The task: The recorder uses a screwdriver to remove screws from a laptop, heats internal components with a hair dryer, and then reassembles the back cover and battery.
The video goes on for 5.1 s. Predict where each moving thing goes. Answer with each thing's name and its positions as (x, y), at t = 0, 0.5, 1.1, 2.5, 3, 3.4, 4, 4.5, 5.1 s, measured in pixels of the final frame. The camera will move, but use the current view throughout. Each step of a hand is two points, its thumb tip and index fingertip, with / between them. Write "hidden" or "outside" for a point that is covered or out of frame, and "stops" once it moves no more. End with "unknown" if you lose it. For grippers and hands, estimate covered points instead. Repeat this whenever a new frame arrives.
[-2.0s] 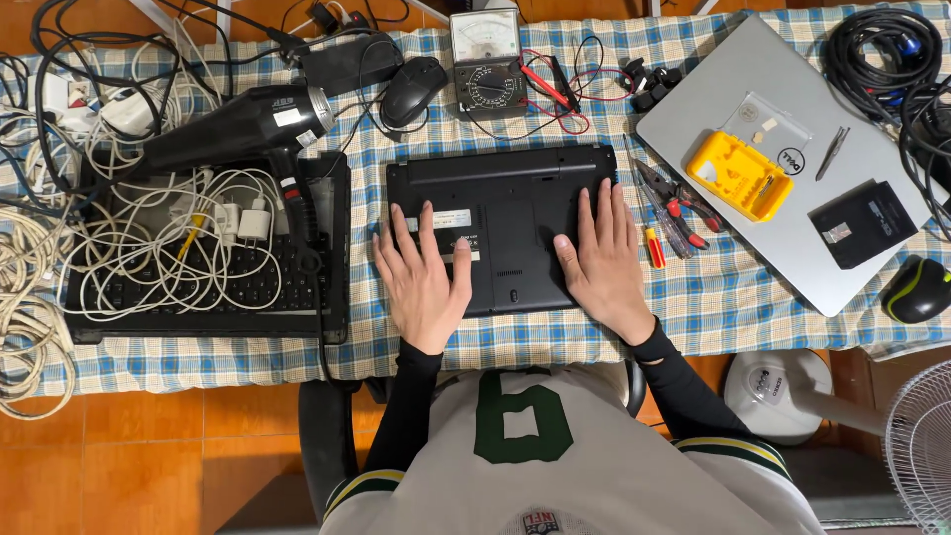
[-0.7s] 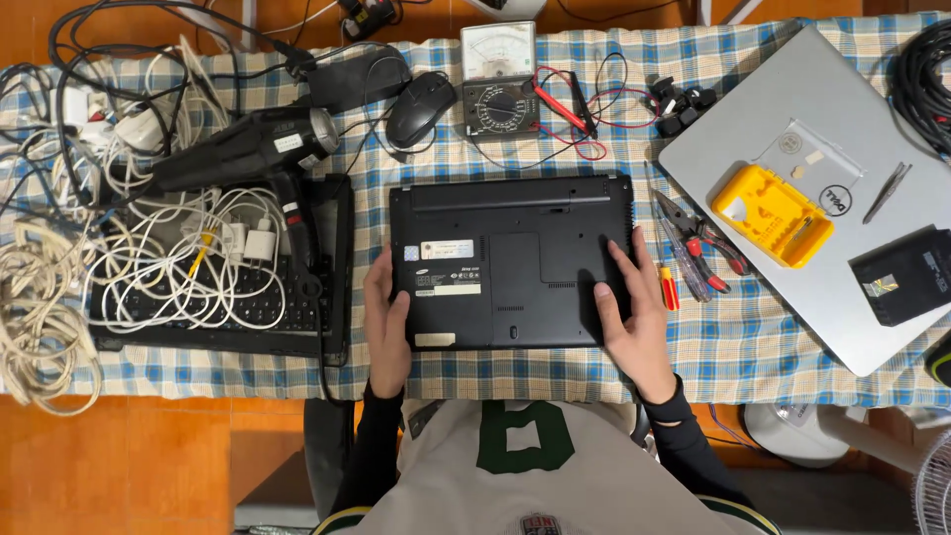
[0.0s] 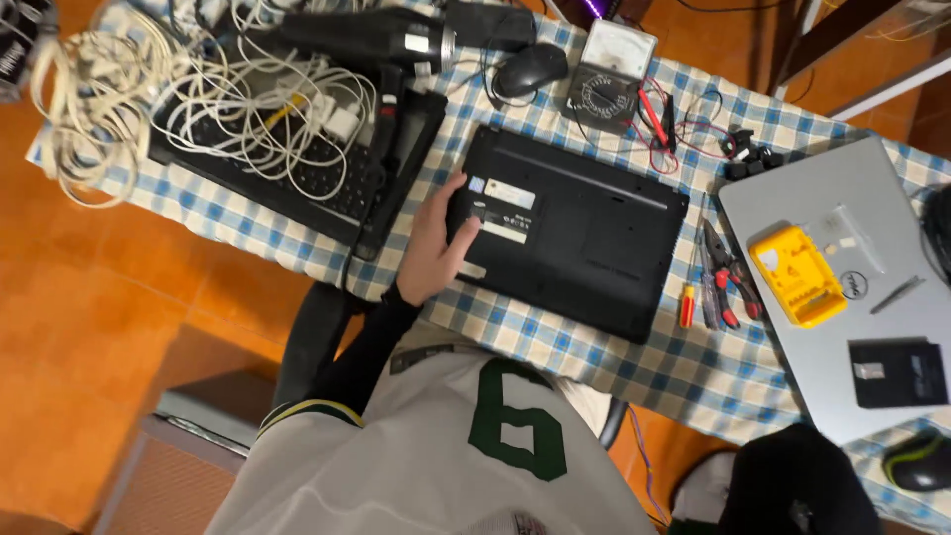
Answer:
black hair dryer: (374, 40) (374, 40) (374, 40) (665, 268) (756, 288) (682, 235) (541, 162) (758, 289) (694, 401)
left hand: (472, 222)/(461, 177) (466, 217)/(454, 175) (451, 198)/(438, 162) (534, 356)/(532, 296) (460, 219)/(435, 178) (429, 221)/(423, 185) (414, 216)/(410, 181) (420, 217)/(416, 181) (417, 227)/(414, 188)
right hand: (743, 351)/(758, 332) (777, 420)/(786, 407) outside/(811, 530) (621, 321)/(609, 314) (697, 329)/(692, 341) (636, 285)/(630, 303) (516, 231)/(527, 237) (694, 323)/(684, 339) (648, 437)/(647, 429)

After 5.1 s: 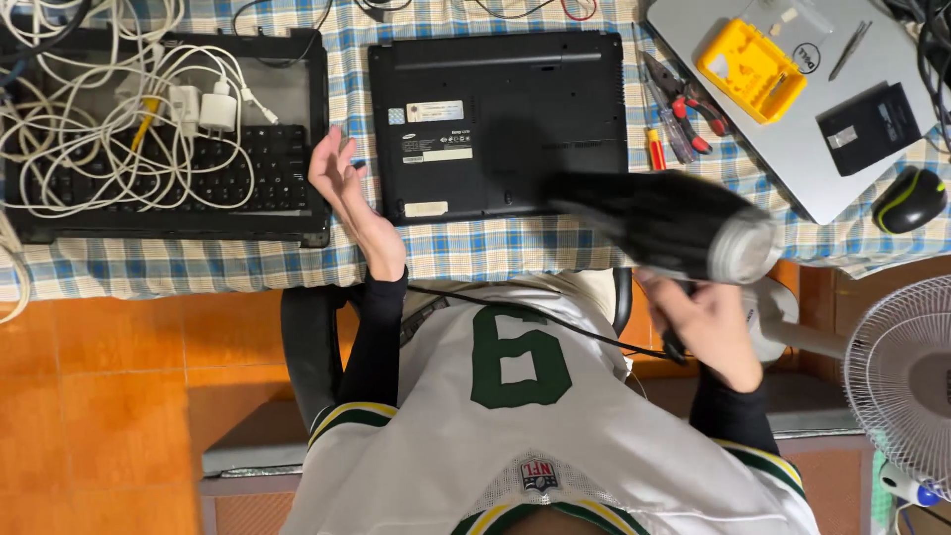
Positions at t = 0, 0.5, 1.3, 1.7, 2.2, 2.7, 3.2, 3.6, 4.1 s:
black hair dryer: (676, 226) (485, 196) outside outside outside stops
left hand: (348, 177)/(328, 139) (310, 197)/(296, 153) (200, 201)/(160, 163) (286, 157)/(229, 105) (281, 151)/(261, 115) outside (382, 20)/(398, 38) (379, 29)/(399, 46) (376, 20)/(396, 43)
right hand: (647, 277)/(644, 270) (490, 258)/(485, 238) (385, 19)/(362, 41) outside/(213, 32) (326, 37)/(316, 39) (570, 49)/(570, 23) (567, 64)/(570, 29) (563, 67)/(565, 33) (564, 63)/(564, 35)

